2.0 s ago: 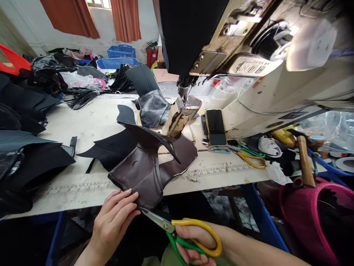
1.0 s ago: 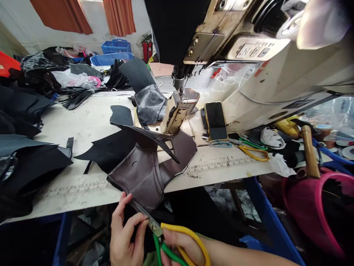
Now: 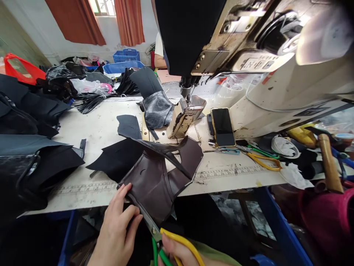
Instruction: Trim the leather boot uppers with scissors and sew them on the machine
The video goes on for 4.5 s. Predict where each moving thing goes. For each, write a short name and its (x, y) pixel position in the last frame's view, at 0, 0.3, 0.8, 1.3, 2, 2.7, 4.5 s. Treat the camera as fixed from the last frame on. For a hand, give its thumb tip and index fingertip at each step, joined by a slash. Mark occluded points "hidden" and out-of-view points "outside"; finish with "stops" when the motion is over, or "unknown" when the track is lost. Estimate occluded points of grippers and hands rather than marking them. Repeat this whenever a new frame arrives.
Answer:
green and yellow handled scissors: (159, 238) (160, 232) (158, 221) (159, 224) (153, 219) (144, 217) (215, 144)
brown leather boot upper: (150, 174) (149, 175) (146, 169) (145, 174) (145, 175) (146, 176) (120, 181)
left hand: (136, 211)/(138, 215) (135, 219)/(137, 223) (121, 214)/(116, 227) (119, 202)/(123, 203) (121, 206)/(124, 207) (120, 212)/(126, 208) (34, 184)/(41, 166)
right hand: (163, 229)/outside (161, 226)/outside (158, 216)/(165, 252) (150, 228)/(164, 264) (151, 207)/(161, 250) (146, 203)/(149, 244) (180, 161)/(192, 158)

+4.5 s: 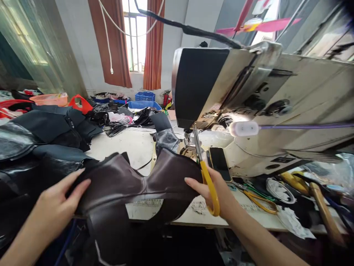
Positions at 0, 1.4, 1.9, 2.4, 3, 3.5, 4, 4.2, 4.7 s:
green and yellow handled scissors: (205, 171) (203, 265) outside (200, 252) (191, 241) (187, 242) (185, 239) (183, 241) (180, 239)
brown leather boot upper: (141, 188) (136, 195) stops
left hand: (93, 180)/(92, 170) (164, 219)/(167, 219) (160, 224)/(166, 222) (161, 224)/(166, 223) (155, 221)/(163, 223) (154, 222)/(164, 227) (152, 225)/(156, 238) (151, 226)/(155, 240) (151, 231)/(154, 244)
right hand: (182, 180)/(191, 180) (198, 243)/outside (196, 246)/outside (199, 237)/outside (192, 232)/outside (194, 258)/outside (190, 251)/(194, 265) (188, 256)/outside (182, 254)/(190, 265)

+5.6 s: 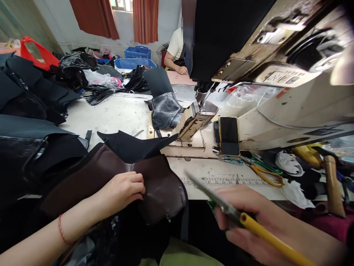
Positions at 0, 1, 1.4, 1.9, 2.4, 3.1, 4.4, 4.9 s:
green and yellow handled scissors: hidden (186, 189) (185, 188) (179, 185) (176, 185) (174, 183) (171, 180) (170, 180)
left hand: (142, 193)/(141, 196) (147, 179)/(151, 186) (148, 178)/(152, 184) (146, 178)/(150, 182) (143, 176)/(145, 178) (143, 193)/(137, 179) (132, 181)/(132, 186) (131, 181)/(132, 186)

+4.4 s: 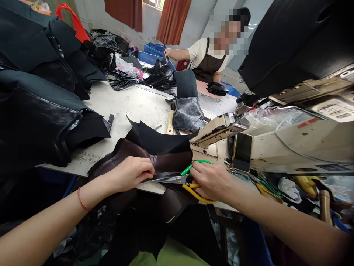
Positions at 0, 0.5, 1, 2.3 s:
green and yellow handled scissors: (187, 180) (187, 180) (186, 184) (219, 254)
brown leather boot upper: (149, 161) (151, 163) (149, 164) (167, 185)
left hand: (151, 173)/(151, 178) (152, 173)/(151, 178) (144, 195)/(143, 195) (153, 194)/(153, 197)
right hand: (198, 180)/(197, 179) (199, 179)/(197, 178) (198, 182)/(196, 183) outside

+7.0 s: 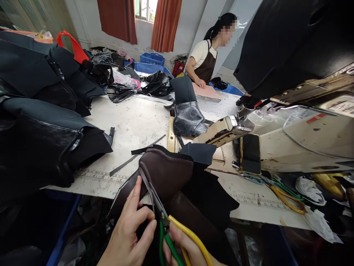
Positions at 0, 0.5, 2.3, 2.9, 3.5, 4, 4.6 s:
green and yellow handled scissors: (166, 223) (161, 207) (179, 182) (199, 185) (217, 205) (217, 199) (198, 179)
brown leather boot upper: (174, 192) (173, 188) (164, 180) (174, 182) (173, 181) (171, 180) (159, 180)
left hand: (150, 218)/(152, 226) (144, 226)/(141, 239) (132, 240)/(128, 236) (164, 189)/(166, 191) (166, 196)/(172, 200) (165, 195)/(172, 198) (136, 179)/(152, 186)
right hand: (170, 219)/(168, 262) (166, 203)/(159, 234) (174, 164)/(174, 194) (186, 181)/(186, 200) (213, 200)/(221, 202) (213, 194)/(220, 195) (191, 183)/(196, 177)

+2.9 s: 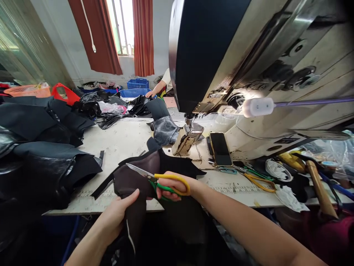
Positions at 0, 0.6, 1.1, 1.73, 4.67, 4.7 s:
green and yellow handled scissors: (159, 180) (181, 195) (179, 190) (174, 179) (247, 171) (247, 171)
shiny black leather boot upper: (164, 127) (164, 127) (164, 127) (164, 127) (134, 160) (134, 161)
left hand: (141, 191)/(146, 194) (142, 195)/(149, 199) (141, 194)/(149, 197) (122, 190)/(139, 195) (143, 161)/(140, 157) unknown
right hand: (155, 181)/(160, 197) (183, 193)/(191, 193) (182, 187)/(188, 188) (172, 185)/(176, 179) unknown

